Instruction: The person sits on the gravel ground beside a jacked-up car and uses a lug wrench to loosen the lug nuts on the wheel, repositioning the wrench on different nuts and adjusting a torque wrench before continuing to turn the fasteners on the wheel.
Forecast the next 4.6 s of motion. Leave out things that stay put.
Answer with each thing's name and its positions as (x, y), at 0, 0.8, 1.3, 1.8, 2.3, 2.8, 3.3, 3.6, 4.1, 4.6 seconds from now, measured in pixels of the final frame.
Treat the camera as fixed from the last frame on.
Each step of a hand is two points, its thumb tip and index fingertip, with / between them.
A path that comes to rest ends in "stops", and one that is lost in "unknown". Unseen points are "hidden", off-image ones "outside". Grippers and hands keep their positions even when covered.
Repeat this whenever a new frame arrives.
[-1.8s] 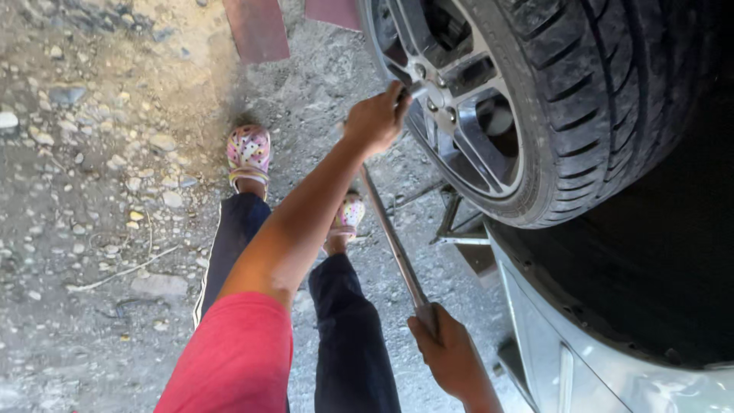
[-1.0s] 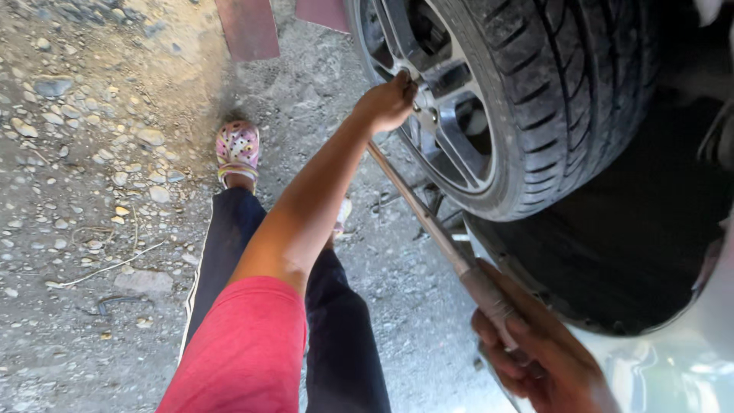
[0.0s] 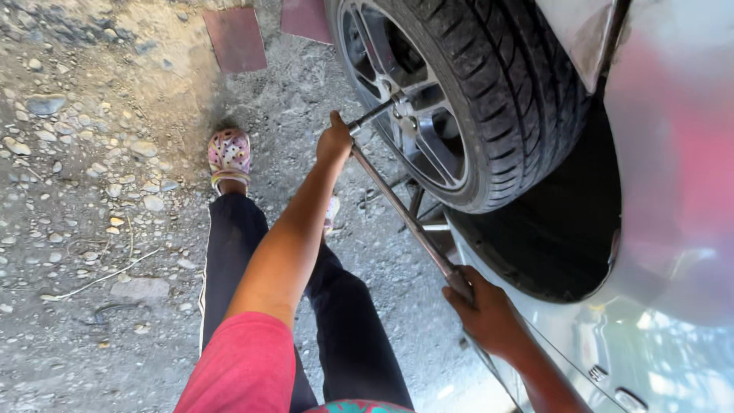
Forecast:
long chrome torque wrench with socket extension: (406, 218) (410, 230) (409, 231) (406, 221) (396, 202) (393, 201) (395, 202) (389, 198) (394, 206) (388, 194)
left hand: (335, 100)/(353, 139) (347, 135)/(343, 146) (367, 181)/(395, 206) (368, 177)/(395, 196) (365, 166)/(390, 182) (366, 168)/(395, 188) (371, 160)/(392, 172) (371, 155)/(376, 158) (363, 137)/(330, 127) (359, 124)/(321, 114)
right hand: (446, 288)/(455, 274) (475, 297)/(455, 313) (466, 307)/(460, 324) (459, 298)/(461, 292) (438, 279)/(448, 267) (436, 273)/(445, 259) (431, 267)/(446, 254) (424, 259)/(440, 250) (424, 263)/(439, 257) (420, 256)/(434, 249)

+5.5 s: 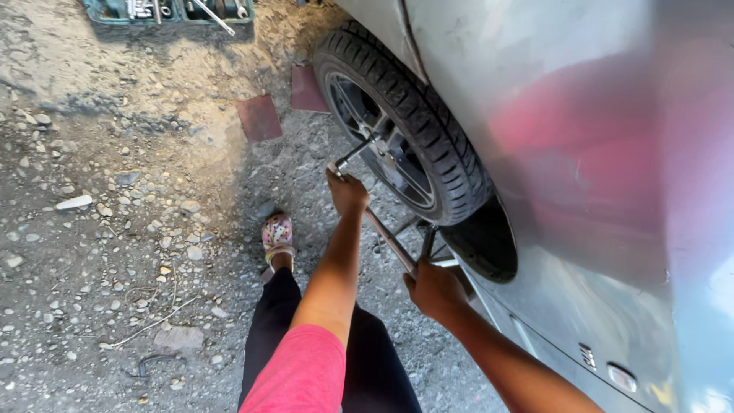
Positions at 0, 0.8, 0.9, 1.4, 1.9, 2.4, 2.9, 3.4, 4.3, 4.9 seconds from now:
long chrome torque wrench with socket extension: (376, 224) (373, 227) (372, 227) (368, 222) (365, 219) (363, 216) (367, 220) (376, 229) (373, 269) (399, 265)
left hand: (343, 166)/(321, 159) (327, 148)/(328, 158) (326, 149)/(328, 159) (326, 154)/(327, 163) (325, 154)/(325, 163) (326, 153)/(325, 163) (331, 148)/(326, 156) (330, 148)/(328, 164) (369, 170)/(361, 165) (389, 168)/(382, 164)
right hand: (406, 276)/(422, 269) (394, 286)/(414, 286) (394, 283)/(411, 284) (393, 269)/(403, 273) (389, 261)/(397, 264) (383, 253)/(390, 255) (392, 271)/(404, 275) (417, 294)/(414, 281) (408, 314)/(400, 292) (438, 313)/(429, 294)

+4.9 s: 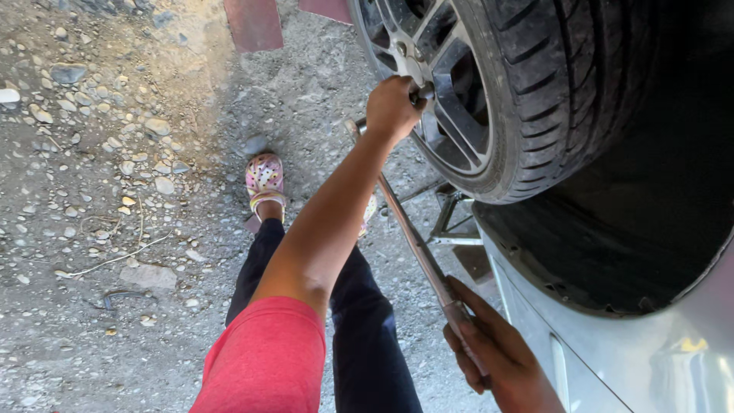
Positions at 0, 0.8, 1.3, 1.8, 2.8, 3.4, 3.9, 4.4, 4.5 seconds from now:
long chrome torque wrench with socket extension: (415, 241) (414, 217) (399, 201) (391, 190) (419, 212) (407, 203) (397, 195) stops
left hand: (423, 101)/(413, 94) (365, 106)/(361, 119) (364, 111)/(354, 113) (364, 115)/(356, 115) (358, 91)/(364, 110) (363, 90)/(358, 99) (355, 81)/(345, 93) stops
right hand: (465, 325)/(453, 291) (446, 294)/(454, 281) (428, 264)/(439, 270) (411, 237)/(420, 238) (458, 299)/(471, 284) (432, 272)/(453, 275) (427, 268)/(439, 272) (426, 259)/(437, 264) (423, 258)/(436, 263)

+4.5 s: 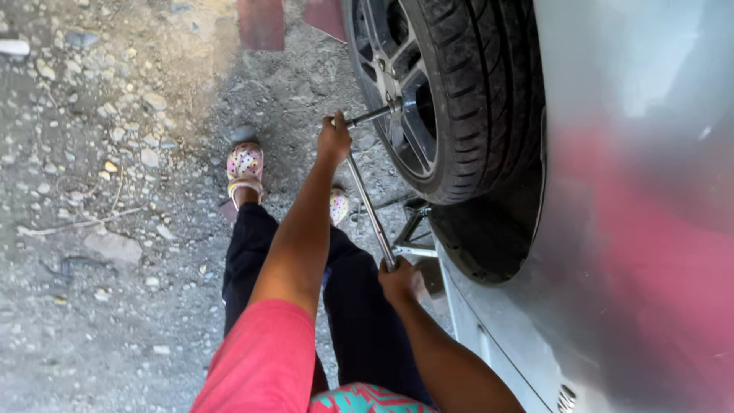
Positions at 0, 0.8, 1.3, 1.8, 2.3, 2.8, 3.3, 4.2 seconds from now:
left hand: (342, 100)/(333, 106) (352, 118)/(340, 118) (350, 129)/(338, 128) (349, 131)/(336, 129) (347, 131)/(335, 130) (341, 136)/(348, 167) stops
right hand: (382, 260)/(392, 267) (379, 260)/(388, 268) (436, 288)/(412, 285) (412, 306)/(402, 302) (411, 306)/(401, 304) (388, 286)/(398, 290) (389, 288)/(394, 297) (393, 283)/(386, 293)

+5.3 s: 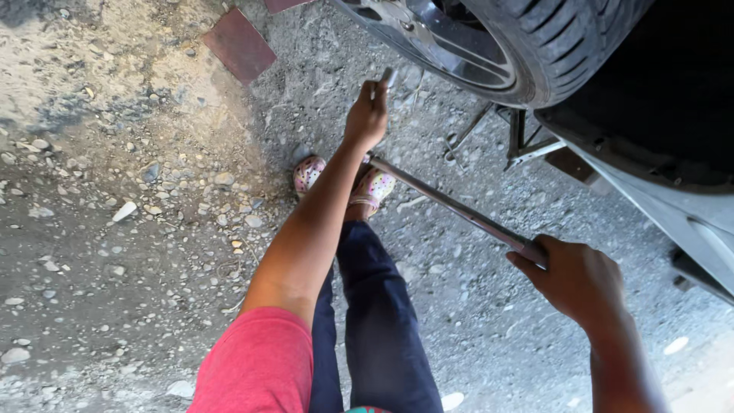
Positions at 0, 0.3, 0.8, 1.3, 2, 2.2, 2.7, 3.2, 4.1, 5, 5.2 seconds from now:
long chrome torque wrench with socket extension: (453, 205) (444, 181) (459, 155) (419, 175) (348, 203) (347, 196) (290, 188) (221, 174) (344, 193) (338, 217) (329, 219)
left hand: (385, 78)/(383, 82) (390, 61)/(385, 61) (398, 22)/(391, 20) (320, 33)/(312, 18) (241, 105)/(223, 82) (216, 138)/(217, 141) (197, 124)/(219, 163) (113, 99)/(148, 169) (394, 195)/(347, 212) (356, 217)/(329, 235) (342, 226)/(318, 243)
right hand: (511, 257)/(537, 267) (496, 236)/(516, 239) (514, 205)/(536, 203) (470, 227)/(484, 213) (452, 247)/(432, 255) (442, 242)/(426, 244) (426, 230)/(401, 233) (390, 243)/(364, 228) (348, 278)/(340, 265) (349, 284)/(323, 281) (349, 280)/(324, 295)

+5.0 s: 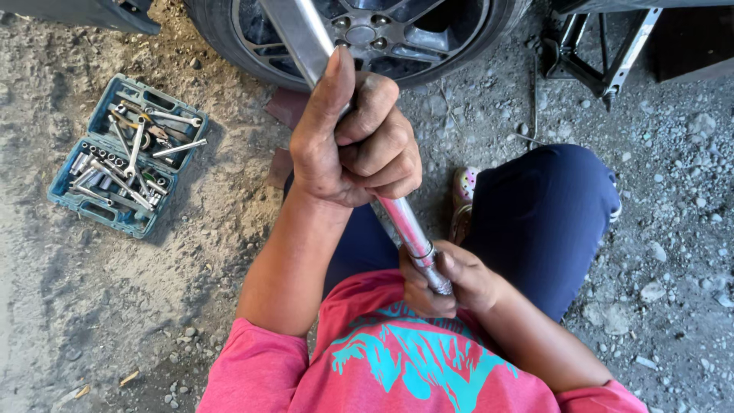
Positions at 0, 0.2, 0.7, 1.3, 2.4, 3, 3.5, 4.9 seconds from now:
long chrome torque wrench with socket extension: (356, 138) (342, 136) (360, 141) (369, 136) (324, 90) (238, 184) (228, 302) (288, 341)
left hand: (327, 55)/(341, 136) (311, 62)/(328, 143) (284, 43)/(355, 123) (307, 37)/(373, 98) (298, 61)/(347, 78) (226, 172)/(260, 187) (236, 316)/(230, 339) (238, 287)/(235, 317)
right hand: (451, 256)/(427, 285) (446, 250)/(434, 296) (444, 254)/(424, 292) (442, 254)/(421, 293) (365, 236)/(338, 237) (428, 188)/(392, 196) (441, 196)/(407, 209) (416, 223)/(393, 238)

